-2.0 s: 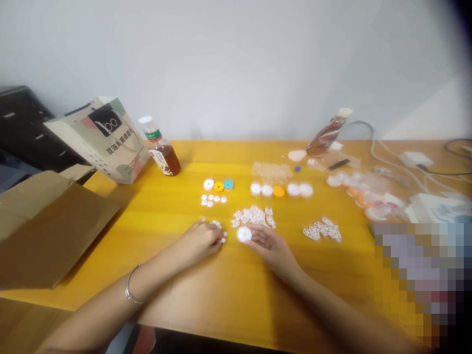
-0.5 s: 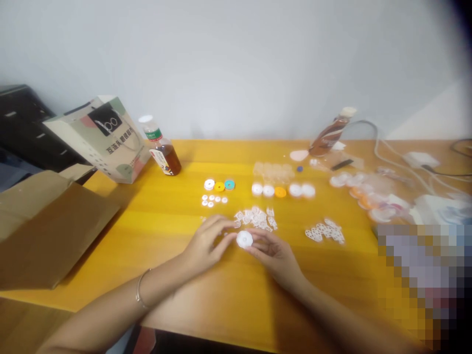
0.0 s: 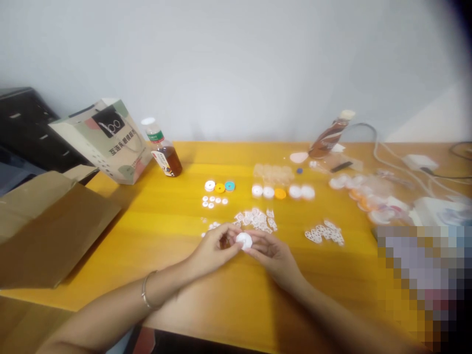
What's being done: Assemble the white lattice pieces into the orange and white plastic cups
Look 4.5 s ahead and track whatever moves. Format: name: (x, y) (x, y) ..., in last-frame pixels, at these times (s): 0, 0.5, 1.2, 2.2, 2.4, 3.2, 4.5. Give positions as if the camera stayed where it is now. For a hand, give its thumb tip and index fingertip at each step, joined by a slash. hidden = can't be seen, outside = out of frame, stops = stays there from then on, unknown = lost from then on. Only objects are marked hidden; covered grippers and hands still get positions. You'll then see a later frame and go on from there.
white plastic base disc: (244, 241) (250, 236) (250, 235) (255, 231) (255, 233) (254, 237) (248, 244)
orange plastic cup: (280, 193) (280, 193) (282, 194) (244, 222) (245, 226) (250, 235) (247, 241)
left hand: (242, 243)/(243, 233) (254, 198)/(260, 189) (282, 200)/(286, 189) (239, 224)/(247, 213) (242, 225)/(249, 215) (251, 245)/(259, 227) (250, 252)/(254, 239)
right hand: (246, 249)/(245, 234) (251, 243)/(251, 229) (252, 243)/(251, 228) (256, 238)/(257, 224) (255, 239)/(256, 225) (254, 243)/(252, 227) (253, 246)/(256, 233)

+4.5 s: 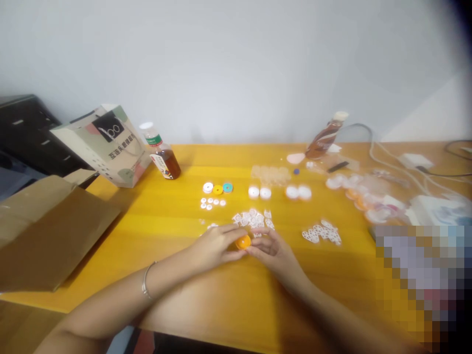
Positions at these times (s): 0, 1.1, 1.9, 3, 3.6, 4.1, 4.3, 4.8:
orange plastic cup: (243, 241) (249, 257) stops
white lattice piece: hidden (305, 232) (261, 223) (251, 226) (251, 228) (254, 227) (250, 228) (250, 229)
white lattice panel: hidden hidden (238, 221) (248, 222) (248, 223) stops
left hand: (247, 252)/(251, 239) (253, 263)/(250, 245) (236, 222)/(241, 220) (248, 223)/(247, 224) (248, 223)/(248, 222) (254, 229)/(250, 224) (252, 227)/(250, 223) (249, 224)/(256, 220)
right hand: (249, 246)/(253, 234) (302, 232)/(308, 235) (261, 221)/(261, 216) (252, 229)/(249, 218) (252, 230)/(248, 222) (254, 231)/(247, 225) (252, 235)/(247, 220) (254, 229)/(251, 222)

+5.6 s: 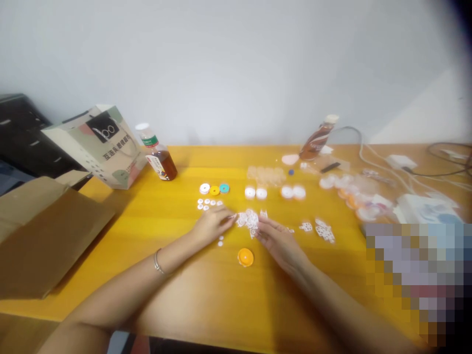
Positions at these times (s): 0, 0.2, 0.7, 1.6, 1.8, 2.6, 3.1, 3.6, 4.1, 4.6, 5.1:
orange plastic cup: (246, 257) (246, 257) (246, 257) (246, 257) (246, 257) (246, 257) (246, 259) (246, 260) (248, 258) (253, 239) (258, 234)
white lattice piece: (256, 227) (255, 227) (249, 225) (247, 227) (247, 227) (242, 229) (243, 252) (245, 255) (247, 253) (250, 231) (257, 224)
white lattice panel: (255, 224) (255, 224) (250, 223) (248, 225) (247, 225) (243, 228) (244, 251) (245, 254) (248, 242) (250, 230) (258, 222)
white lattice panel: (237, 216) (238, 216) (244, 222) (245, 224) (245, 224) (240, 229) (242, 252) (244, 255) (246, 243) (248, 231) (254, 223)
left hand: (235, 218)/(236, 220) (239, 220)/(236, 215) (246, 224)/(248, 219) (246, 225)/(249, 219) (246, 225)/(249, 218) (244, 233)/(247, 227) (246, 256)/(250, 253) (246, 257)/(250, 258) (246, 257)/(248, 260) (249, 228)/(249, 220) (255, 173)/(254, 165)
right hand: (257, 223)/(258, 217) (257, 223)/(258, 217) (253, 226)/(253, 222) (251, 229)/(248, 221) (252, 229)/(249, 221) (253, 247)/(252, 235) (249, 265)/(249, 260) (249, 265)/(249, 260) (250, 264)/(250, 257) (249, 247)/(249, 234) (258, 235)/(257, 227)

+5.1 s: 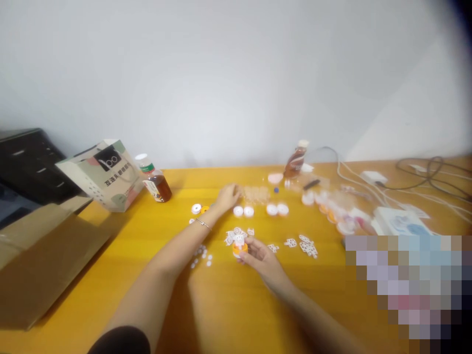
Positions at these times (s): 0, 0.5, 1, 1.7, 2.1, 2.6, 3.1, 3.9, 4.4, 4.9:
white plastic base disc: (240, 256) (245, 244) (247, 246) (246, 250) (245, 249) (243, 253) (243, 257) (239, 255) stops
orange plastic cup: (240, 250) (245, 239) (246, 240) (244, 244) (243, 243) (241, 247) (242, 250) (238, 249) stops
clear plastic dome: (240, 193) (238, 220) (241, 232) (239, 236) (240, 234) (237, 239) (239, 238) (235, 238) stops
left hand: (242, 192)/(241, 185) (232, 219)/(236, 209) (241, 233)/(244, 224) (242, 239)/(241, 236) (239, 235)/(241, 229) (242, 240)/(245, 234) (238, 243)/(249, 224) (231, 240)/(241, 227) (231, 239)/(242, 230) (237, 239)/(242, 235)
right hand: (239, 252)/(241, 244) (245, 243)/(244, 231) (245, 245)/(243, 231) (243, 252)/(241, 235) (245, 246)/(239, 234) (242, 251)/(237, 236) (247, 248)/(237, 241) (241, 250)/(234, 240) stops

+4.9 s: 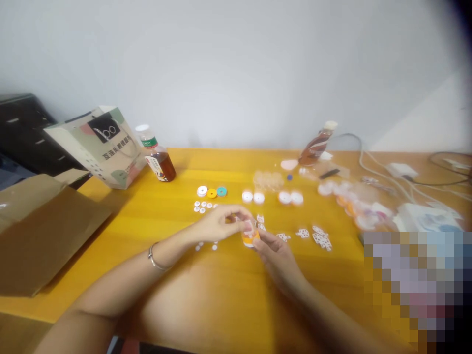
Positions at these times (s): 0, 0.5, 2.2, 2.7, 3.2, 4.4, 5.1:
orange plastic cup: (251, 237) (257, 235) hidden (333, 199) hidden hidden hidden
clear plastic dome: (249, 228) (253, 224) hidden (328, 189) hidden hidden hidden
small white wheel: (196, 209) (196, 209) (196, 209) (196, 209) (196, 209) (229, 251) (230, 253)
left hand: (251, 227)/(255, 222) (255, 237)/(259, 232) unknown
right hand: (253, 238)/(247, 231) (262, 235)/(263, 228) unknown

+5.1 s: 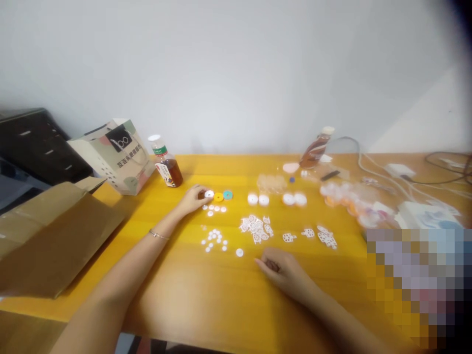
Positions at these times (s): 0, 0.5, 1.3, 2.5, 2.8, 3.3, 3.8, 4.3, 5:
white plastic base disc: (209, 194) (239, 249) stops
left hand: (211, 196)/(210, 191) (240, 258)/(244, 245) (199, 226)/(201, 227) (237, 249)/(238, 250) (236, 252)/(241, 249) (237, 251)/(239, 250) (236, 253)/(241, 248) (232, 259)/(242, 250) (232, 262)/(241, 253)
right hand: (260, 258)/(274, 270) (259, 258)/(271, 271) (259, 258)/(272, 270) (239, 248)/(240, 252) (240, 248)/(241, 254) (245, 260)/(243, 247) (245, 258)/(240, 249) (246, 258)/(239, 252) (250, 261)/(238, 254)

